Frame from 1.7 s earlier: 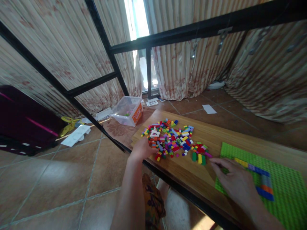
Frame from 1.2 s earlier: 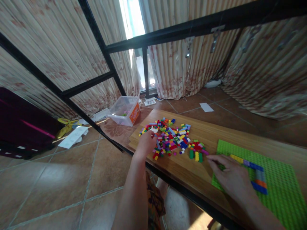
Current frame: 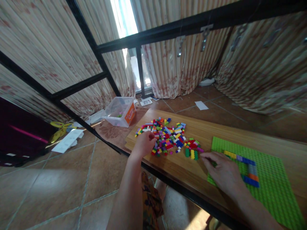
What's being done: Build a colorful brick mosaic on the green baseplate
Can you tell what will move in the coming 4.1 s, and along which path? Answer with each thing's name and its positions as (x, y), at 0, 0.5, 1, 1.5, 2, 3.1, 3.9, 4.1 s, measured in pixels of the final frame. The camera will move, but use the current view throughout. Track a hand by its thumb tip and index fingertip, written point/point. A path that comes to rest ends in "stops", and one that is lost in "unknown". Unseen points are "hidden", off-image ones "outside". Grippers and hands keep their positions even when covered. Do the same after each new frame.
blue rectangular brick: hidden hidden hidden (194, 135) (225, 148) (247, 152) (267, 153) (264, 155)
white and yellow brick piece: hidden hidden hidden (192, 132) (220, 145) (220, 147) hidden hidden
left hand: (154, 140)/(155, 140) (164, 134)/(166, 133) (175, 133)/(179, 130) (193, 135)/(195, 134) (224, 151)/(223, 146) (222, 146)/(223, 144) (179, 130)/(184, 127) (177, 132)/(182, 129)
right hand: (203, 157)/(200, 158) (205, 157)/(201, 157) (212, 155)/(207, 155) (219, 154)/(213, 155) (223, 151)/(218, 149) (253, 155)/(247, 144) (271, 155)/(266, 149) (264, 158)/(262, 153)

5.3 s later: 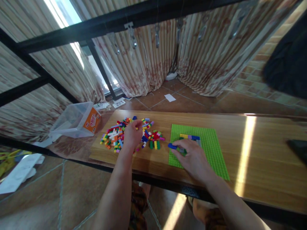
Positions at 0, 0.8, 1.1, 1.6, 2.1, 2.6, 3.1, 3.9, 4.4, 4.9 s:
blue rectangular brick: (172, 146) (162, 148) (162, 148) (160, 148) (158, 146) (158, 146) (158, 146) (158, 146) (158, 146) hidden
red and purple brick stack: hidden hidden hidden hidden hidden hidden (133, 140) (149, 133) (163, 131) (165, 132)
left hand: (140, 126)/(143, 123) (140, 134)/(143, 130) (142, 135)/(144, 130) (143, 132)/(145, 131) (132, 134)/(135, 132) (133, 145)/(135, 139) (133, 146)/(134, 140) (149, 135)/(150, 126) (161, 131)/(162, 127) (165, 130)/(166, 136)
right hand: (173, 149)/(172, 147) (164, 153)/(164, 151) (165, 152)/(165, 151) (162, 152)/(159, 148) (165, 149)/(161, 148) (165, 149)/(162, 149) (165, 149)/(162, 149) (159, 142)/(158, 137) (165, 137)/(162, 133) (171, 131)/(165, 137)

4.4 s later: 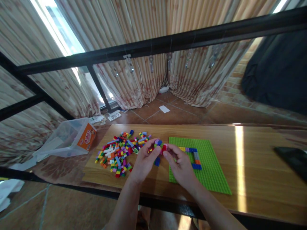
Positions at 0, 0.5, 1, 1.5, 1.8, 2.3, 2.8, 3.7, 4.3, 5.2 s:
red and purple brick stack: (162, 146) (164, 146) (166, 148) (168, 150) (165, 149) (171, 152) (168, 150) (173, 151) (176, 153) (142, 143)
left hand: (160, 146)/(160, 141) (164, 145)/(165, 151) (164, 145)/(166, 151) (164, 143)/(165, 148) (166, 144)/(165, 148) (164, 144)/(167, 148) (164, 146)/(165, 144) (169, 146)/(171, 146) (170, 148)/(174, 145) (135, 139)/(143, 143)
right hand: (164, 152)/(162, 148) (170, 146)/(165, 152) (171, 146)/(165, 153) (172, 143)/(165, 151) (169, 143)/(167, 154) (173, 146)/(170, 151) (171, 144)/(165, 154) (175, 144)/(174, 158) (178, 142)/(172, 154) (143, 136)/(139, 146)

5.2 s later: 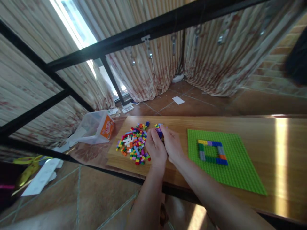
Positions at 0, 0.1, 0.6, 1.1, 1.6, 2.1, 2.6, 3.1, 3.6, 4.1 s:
red and purple brick stack: (160, 134) (149, 133) hidden hidden hidden hidden hidden hidden hidden hidden
blue rectangular brick: (147, 123) (147, 123) (147, 123) (147, 123) (147, 123) (148, 125) (154, 129) (235, 131) (224, 136) (217, 139)
left hand: (153, 130)/(161, 134) (143, 130)/(151, 134) (140, 134)/(145, 138) (137, 134)/(143, 137) (129, 134)/(132, 134) (125, 134)/(129, 134) (133, 133)/(137, 134) (168, 150)/(161, 159) (159, 149)/(154, 157) (170, 161)/(166, 168)
right hand: (161, 127)/(157, 137) (150, 127)/(148, 138) (142, 131)/(144, 140) (146, 130)/(145, 135) (148, 132)/(147, 137) (150, 126)/(144, 126) (154, 133)/(152, 130) (235, 130)/(235, 132) (225, 139)/(220, 135) (218, 141)/(215, 137)

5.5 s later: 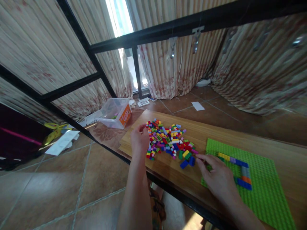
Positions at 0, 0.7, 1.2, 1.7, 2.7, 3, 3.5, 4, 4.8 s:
small lilac brick: hidden hidden (201, 147) (230, 158) (229, 165) (229, 165) (230, 165) (233, 165) hidden
left hand: (147, 128)/(148, 126) (154, 134)/(155, 133) (205, 148)/(202, 147) (227, 157)/(226, 157) (220, 165)/(224, 163) (221, 166)/(226, 164) (223, 167)/(227, 165) (228, 169)/(231, 163) (231, 172)/(230, 171)
right hand: (198, 160)/(195, 158) (198, 158)/(195, 157) (208, 159)/(207, 148) (237, 161)/(230, 157) (233, 166)/(229, 164) (233, 166)/(229, 164) (232, 166)/(227, 164) (258, 163)/(246, 159) (248, 161)/(238, 160)

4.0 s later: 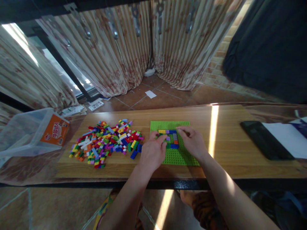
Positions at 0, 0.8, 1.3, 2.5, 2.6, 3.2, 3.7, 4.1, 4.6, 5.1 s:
blue rectangular brick: (140, 148) (140, 148) (140, 148) (172, 137) (171, 136) (164, 137) (165, 137) (164, 138) stops
left hand: (164, 144)/(167, 137) (166, 145)/(168, 144) (135, 131)/(140, 127) (138, 133)/(141, 133) (139, 133)/(142, 133) (141, 133)/(144, 133) (141, 134)/(144, 135) (141, 134)/(144, 135) (141, 135)/(144, 135) (144, 136)/(147, 138)
right hand: (179, 130)/(174, 130) (174, 131)/(171, 132) (157, 138)/(154, 136) (171, 139)/(168, 134) (171, 138)/(167, 134) (165, 140)/(161, 132) (166, 140)/(161, 134) (166, 140)/(161, 136) (165, 140)/(160, 137) (166, 138)/(160, 137)

